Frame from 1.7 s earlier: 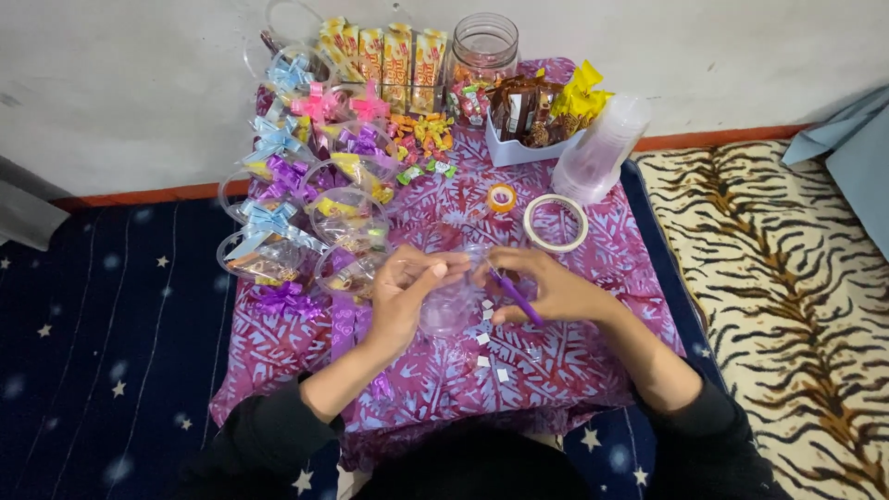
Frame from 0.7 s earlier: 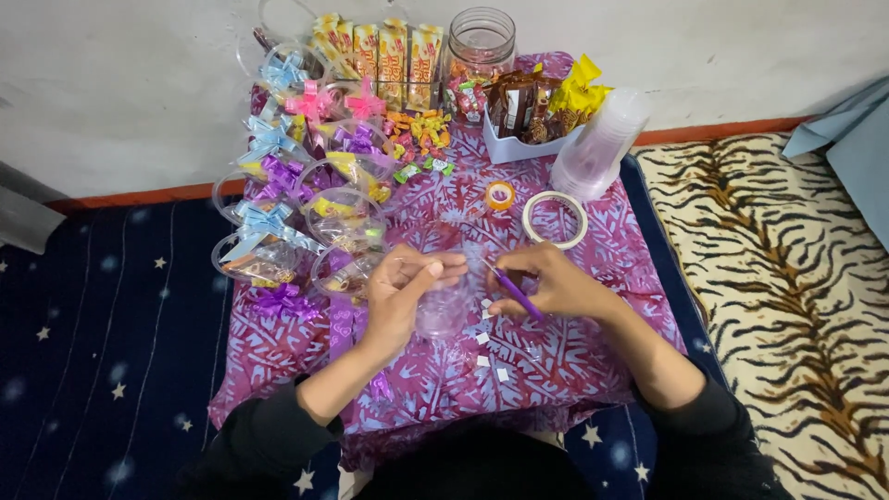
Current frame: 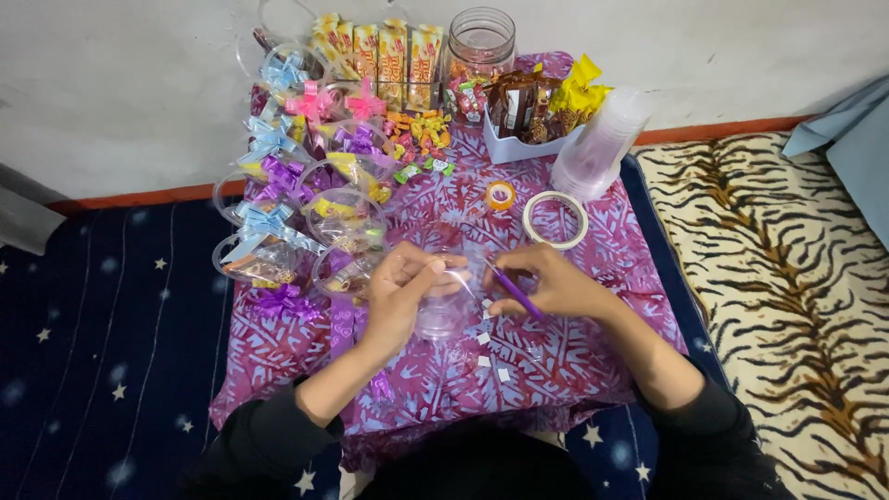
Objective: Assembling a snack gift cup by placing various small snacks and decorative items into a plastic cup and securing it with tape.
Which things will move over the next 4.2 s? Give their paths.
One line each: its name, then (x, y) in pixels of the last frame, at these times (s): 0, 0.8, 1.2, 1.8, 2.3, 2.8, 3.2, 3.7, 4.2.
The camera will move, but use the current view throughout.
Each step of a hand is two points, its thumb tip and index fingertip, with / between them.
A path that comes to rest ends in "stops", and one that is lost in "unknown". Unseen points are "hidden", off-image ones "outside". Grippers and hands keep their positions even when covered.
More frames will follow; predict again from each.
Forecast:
clear plastic cup: (444, 301) (448, 306) (449, 306) (450, 289) (454, 267) (453, 261) stops
purple scissors: (514, 292) (522, 294) (523, 294) (517, 297) (511, 295) (488, 306) stops
left hand: (438, 263)/(434, 262) (448, 269)/(446, 270) (449, 271)/(445, 271) (447, 271)/(442, 251) (464, 281)/(447, 232) (459, 273)/(436, 217) (457, 269)/(438, 221) stops
right hand: (487, 316)/(500, 295) (496, 320)/(501, 297) (496, 320)/(504, 297) (506, 324)/(494, 247) (523, 317)/(485, 254) (509, 306)/(502, 298) (515, 316)/(496, 310) (495, 309)/(483, 296) (523, 151)/(527, 119)

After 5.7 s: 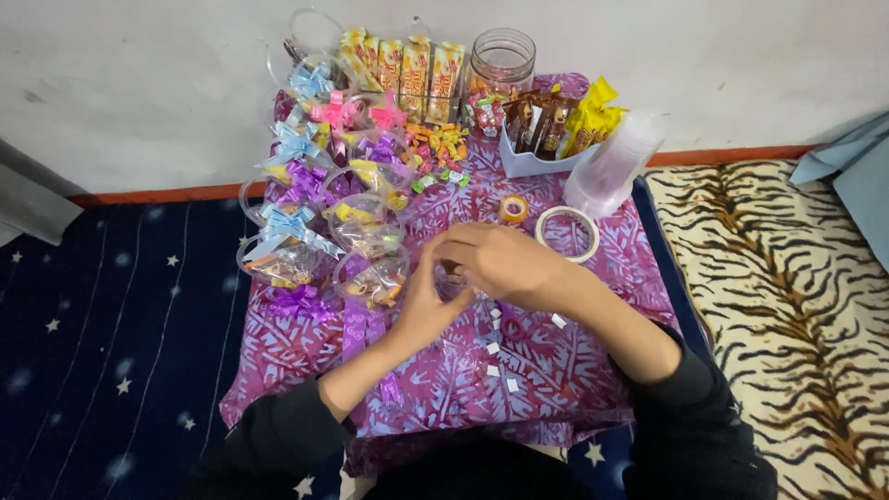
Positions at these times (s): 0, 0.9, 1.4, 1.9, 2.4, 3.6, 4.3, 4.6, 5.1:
clear plastic cup: (461, 278) (463, 281) (465, 281) (460, 283) (459, 284) (476, 272) stops
brown wrapped snack: (453, 272) (458, 277) (465, 276) (455, 277) (454, 278) (469, 272) stops
green wrapped candies: (442, 179) (442, 179) (442, 179) (442, 179) (442, 179) (442, 179) (442, 179) (442, 179) (422, 180)
left hand: (478, 291)/(451, 231) (479, 290)/(457, 231) (479, 292)/(458, 234) (482, 289)/(443, 240) (481, 287)/(448, 271) (484, 288)/(469, 264) stops
right hand: (452, 263)/(438, 261) (460, 268)/(452, 273) (466, 265)/(460, 269) (450, 270)/(448, 275) (459, 275)/(452, 269) (479, 224)/(470, 231) (459, 174)/(453, 161) (467, 164)/(457, 153) (428, 179)/(428, 180)

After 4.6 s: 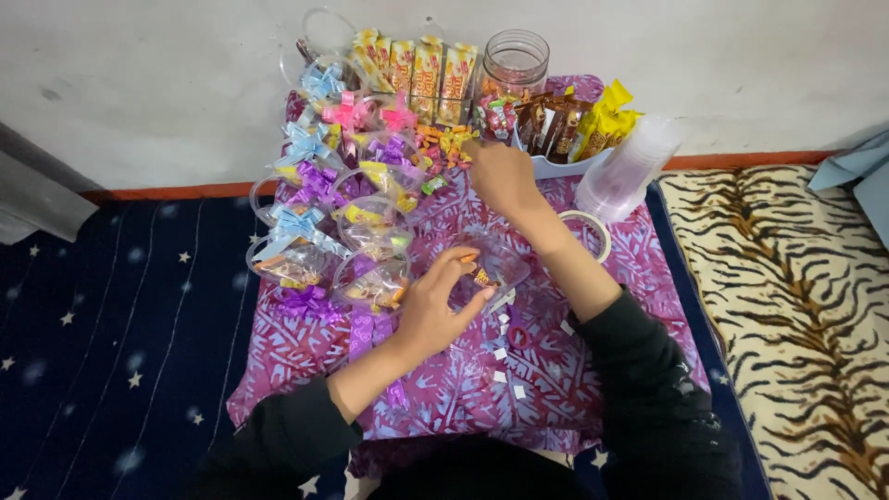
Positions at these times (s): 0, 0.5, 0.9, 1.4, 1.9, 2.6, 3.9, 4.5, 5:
green wrapped candies: (435, 185) (435, 183) (459, 191) hidden hidden hidden hidden hidden hidden
yellow wrapped candies: (456, 153) (456, 153) (456, 153) (456, 153) (456, 155) (455, 151) (500, 277) (497, 284) (502, 284)
right hand: (478, 165)/(468, 153) (439, 179)/(439, 181) (479, 217)/(485, 227) (506, 288)/(517, 288) (467, 174)/(456, 153) (470, 162)/(460, 160) (506, 259)/(495, 241) (504, 286)/(495, 260) (546, 220)/(557, 231)

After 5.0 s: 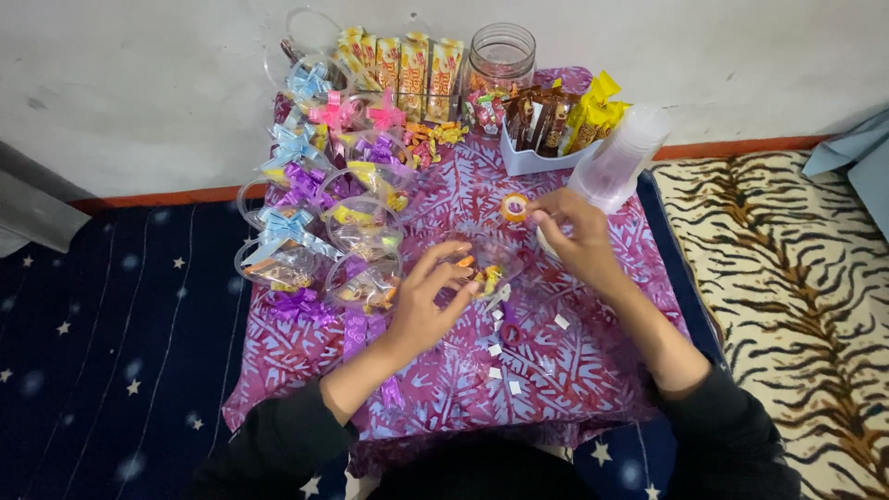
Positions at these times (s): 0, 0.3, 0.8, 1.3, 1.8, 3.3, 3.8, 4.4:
right hand: (533, 214)/(545, 225) (499, 236)/(492, 228) (513, 233)/(517, 223) (509, 223)/(532, 201) (502, 231)/(496, 229) (492, 247)/(481, 233) (500, 258)/(483, 236) (495, 245)/(494, 241)

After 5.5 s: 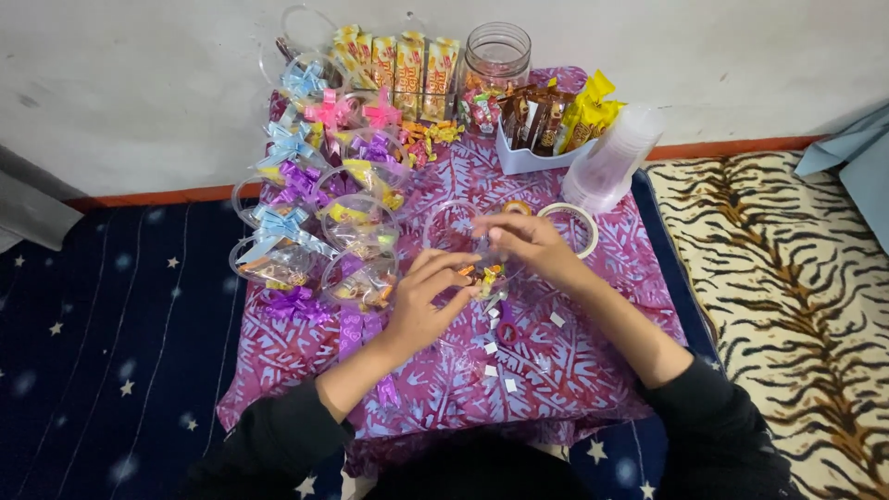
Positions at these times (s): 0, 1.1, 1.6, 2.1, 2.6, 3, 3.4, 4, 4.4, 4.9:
left hand: (479, 284)/(470, 282) (476, 280)/(463, 279) (479, 278)/(450, 243) (478, 280)/(464, 265) (478, 281)/(466, 256) (482, 286)/(472, 259) (479, 282)/(468, 264) (475, 270)/(468, 269) (475, 268)/(465, 268) (476, 276)/(474, 263)
right hand: (492, 232)/(474, 222) (511, 250)/(519, 252) (509, 260)/(519, 263) (510, 258)/(520, 260) (513, 255)/(521, 259) (512, 256)/(522, 260) (509, 271)/(525, 270) (503, 285)/(508, 267) (500, 283)/(493, 270) (501, 279)/(499, 272)

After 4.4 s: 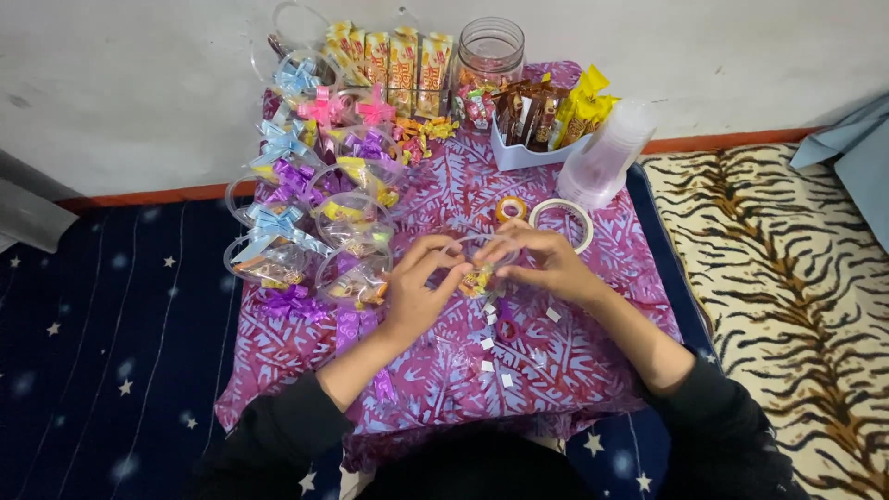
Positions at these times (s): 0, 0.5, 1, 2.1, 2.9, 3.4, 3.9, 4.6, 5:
clear plastic cup: (476, 271) (474, 269) (475, 272) (474, 271) (466, 274) (461, 268) (458, 262) stops
small orange tape roll: (510, 210) (510, 210) (510, 210) (510, 210) (510, 210) (510, 210) (511, 214) (495, 250) (481, 253)
left hand: (470, 264)/(460, 264) (471, 271)/(468, 259) (472, 272)/(464, 276) (464, 263)/(452, 278) (465, 264)/(443, 243) (473, 265)/(467, 256) (467, 267)/(473, 264) stops
right hand: (494, 278)/(488, 265) (496, 274)/(494, 267) (493, 272)/(500, 264) (484, 268)/(500, 275) (480, 276)/(481, 265) (459, 299)/(485, 299) (519, 218)/(505, 213) (486, 240)/(486, 237) (476, 243)/(475, 236)

